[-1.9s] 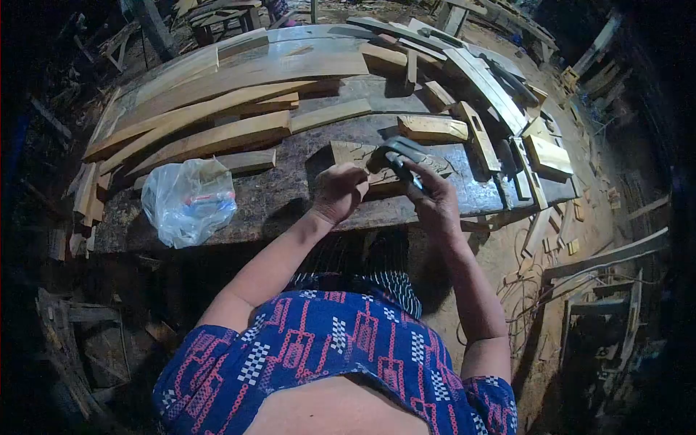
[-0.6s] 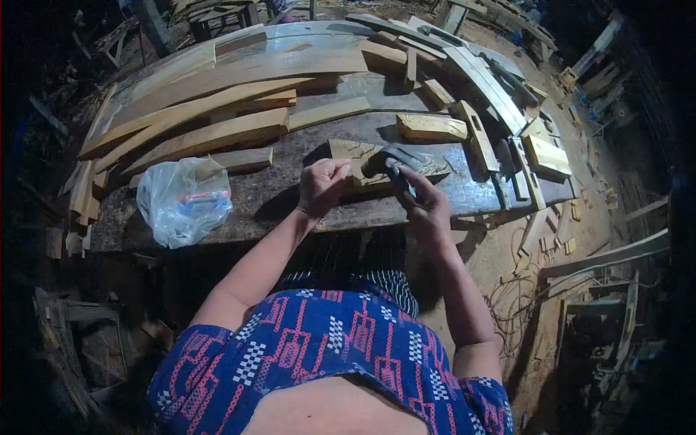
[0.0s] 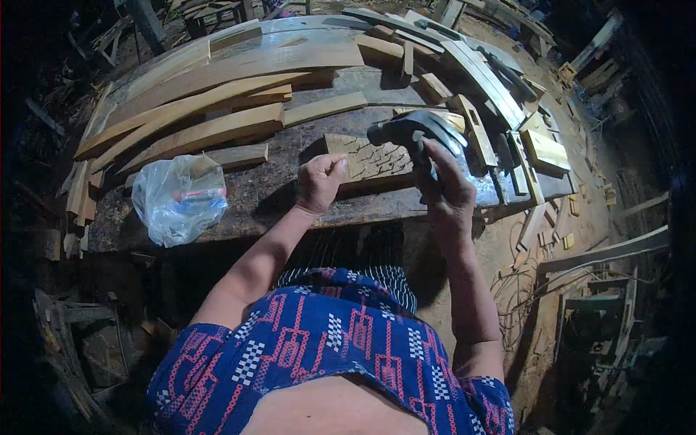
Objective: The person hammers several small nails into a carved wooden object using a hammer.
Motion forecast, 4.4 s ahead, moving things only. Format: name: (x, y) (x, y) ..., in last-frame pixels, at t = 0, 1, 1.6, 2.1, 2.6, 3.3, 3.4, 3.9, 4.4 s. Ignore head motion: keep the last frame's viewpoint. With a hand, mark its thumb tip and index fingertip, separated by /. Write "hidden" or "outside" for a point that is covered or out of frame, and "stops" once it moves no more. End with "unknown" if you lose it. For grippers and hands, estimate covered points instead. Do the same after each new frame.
claw hammer with dark handle: (420, 147) (484, 155) (471, 182) stops
handful of small nails: hidden hidden (337, 180) (349, 205) hidden hidden hidden hidden hidden
left hand: (344, 163)/(344, 159) (323, 166)/(331, 165) (301, 144)/(353, 152) (321, 157)/(370, 175) (334, 191)/(353, 193) (119, 210)/(130, 212) (118, 215)/(131, 223) (153, 180)/(157, 188) (162, 160)/(166, 155)
right hand: (419, 169)/(422, 144) (481, 169)/(490, 156) (433, 174)/(437, 157) (359, 216)/(355, 199) (450, 168)/(449, 171) (451, 175)/(448, 181) stops

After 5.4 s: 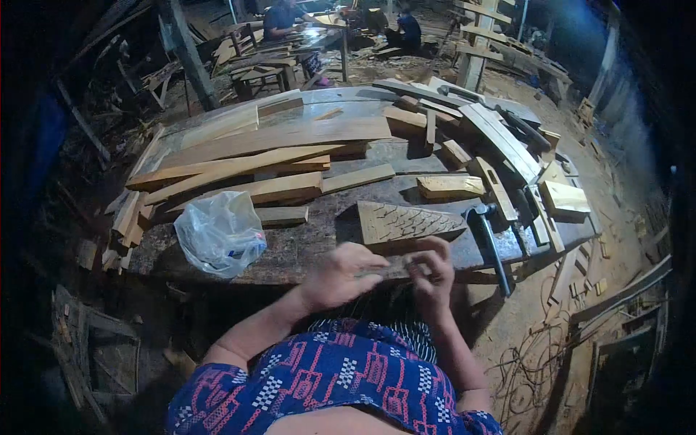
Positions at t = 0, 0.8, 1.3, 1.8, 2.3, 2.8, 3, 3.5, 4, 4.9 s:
claw hammer with dark handle: (490, 239) (490, 239) (488, 233) (502, 219) (423, 215) (416, 200) (410, 213) (427, 185) (409, 208) (437, 202)
small metal nail: (393, 264) (389, 231) (387, 215) (389, 217) (390, 223) (388, 221) (389, 222) hidden hidden hidden
left hand: (377, 279)/(382, 266) (381, 238)/(380, 238) (386, 219)/(382, 219) (388, 222)/(384, 219) (388, 225)/(383, 223) (388, 224)/(381, 224) (386, 226)/(380, 225) (381, 236)/(372, 206) stops
right hand: (408, 263)/(413, 262) (463, 248)/(471, 231) (482, 232)/(490, 229) (497, 218)/(493, 227) (423, 226)/(428, 215) (415, 215)/(416, 201) (412, 226)/(414, 210) (419, 200)/(420, 186) (411, 220)/(412, 207) (436, 218)/(437, 207)

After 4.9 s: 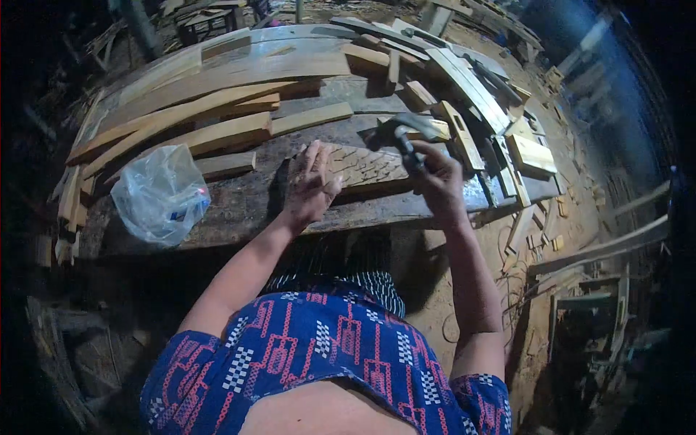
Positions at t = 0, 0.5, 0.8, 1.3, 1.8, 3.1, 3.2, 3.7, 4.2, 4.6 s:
claw hammer with dark handle: (406, 145) (459, 181) (455, 181) (451, 185) stops
translucent plastic bag of supplies: (161, 195) (161, 195) (161, 195) (161, 195) (160, 201) (222, 162) (226, 150) (213, 188) (220, 182) (214, 188)
left hand: (339, 182)/(329, 150) (349, 184)/(329, 149) (344, 184)/(330, 148) (154, 224)/(124, 211) (158, 170)/(158, 174) (190, 189)/(179, 173) (181, 171)/(172, 149) (190, 231)/(159, 205) (191, 240)/(157, 192) (186, 239)/(147, 196)
right hand: (406, 162)/(407, 150) (458, 180)/(462, 169) (453, 176)/(452, 168) (447, 178)/(452, 166) (381, 162)/(378, 131) (229, 174)/(235, 137) (240, 164)/(242, 123) (225, 200)/(228, 186) (227, 186)/(228, 177) (220, 193)/(219, 189)

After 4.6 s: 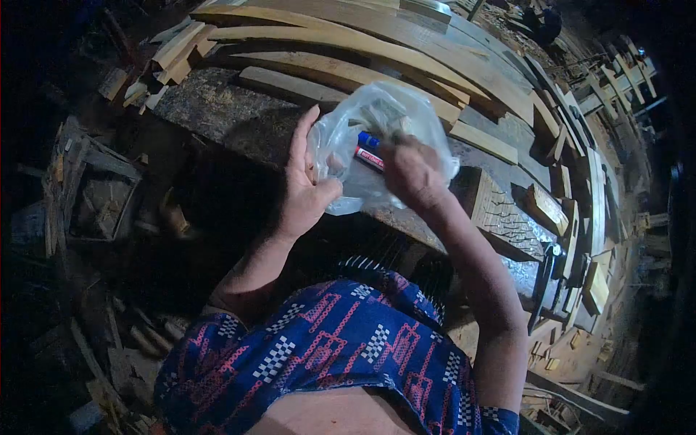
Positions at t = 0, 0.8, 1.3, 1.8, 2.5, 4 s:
translucent plastic bag of supplies: (378, 147) (382, 150) (382, 151) (377, 152) (370, 143) (361, 143)
left hand: (334, 187)/(314, 110) (333, 187)/(315, 112) (335, 184)/(318, 113) (334, 184)/(319, 115) (321, 166)/(307, 101) (444, 227)/(464, 246)
right hand: (387, 159)/(386, 152) (396, 156)/(394, 141) (386, 166)/(388, 163) (373, 164)/(375, 163) (360, 161)/(362, 149) (432, 269)/(440, 255)

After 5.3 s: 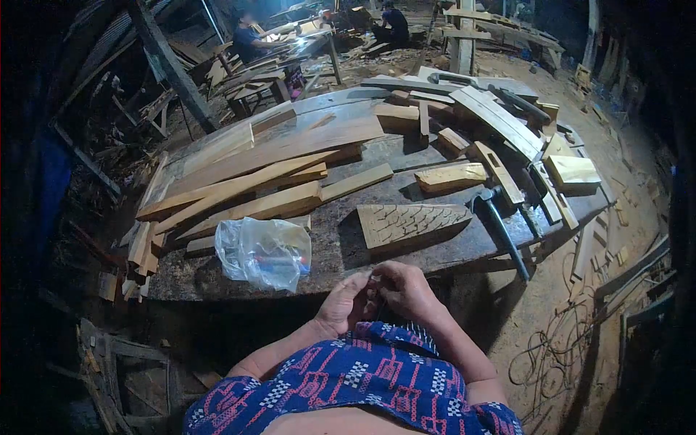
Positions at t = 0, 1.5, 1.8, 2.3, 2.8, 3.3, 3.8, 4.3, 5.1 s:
handful of small nails: (371, 286) (392, 288) (398, 291) (392, 300) (396, 293) hidden hidden hidden hidden
small metal nail: hidden hidden hidden hidden hidden (405, 283) (396, 284) (367, 221) (367, 204)
left hand: (361, 278)/(373, 281) (365, 255)/(410, 262) (367, 256)/(415, 268) (368, 257)/(421, 276) (368, 257)/(418, 275) (391, 278)/(399, 277) (391, 283)/(394, 279) (365, 223)/(366, 223) (365, 203)/(364, 205)
right hand: (382, 287)/(379, 275) (412, 298)/(411, 286) (405, 300)/(406, 286) (397, 304)/(396, 297) (399, 295)/(402, 286) (409, 293)/(410, 272) (404, 296)/(405, 272) (450, 252)/(459, 225) (496, 244)/(508, 225)

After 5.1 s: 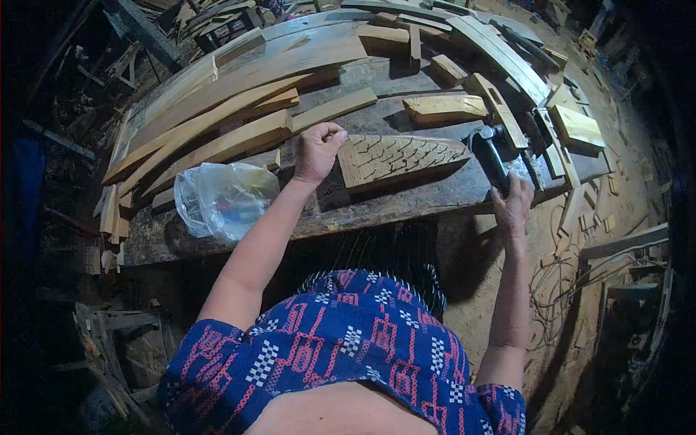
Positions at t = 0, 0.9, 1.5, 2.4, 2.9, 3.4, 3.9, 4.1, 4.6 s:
claw hammer with dark handle: (498, 163) (500, 165) (465, 114) (371, 100) (371, 125) (375, 107) (377, 116) (378, 125) (501, 125)
left hand: (343, 134)/(342, 136) (348, 139)/(343, 141) (348, 140)/(345, 139) (349, 147)/(345, 141) (344, 152)/(338, 141) (345, 150)/(335, 138) (345, 150)/(335, 140) (345, 150)/(336, 137) (305, 152)/(327, 153)
right hand: (495, 191)/(511, 172) (500, 176)/(511, 172) (470, 142)/(465, 139) (382, 125)/(382, 116) (384, 149)/(383, 136) (387, 139)/(384, 124) (384, 151)/(383, 131) (390, 156)/(388, 143) (502, 151)/(508, 137)

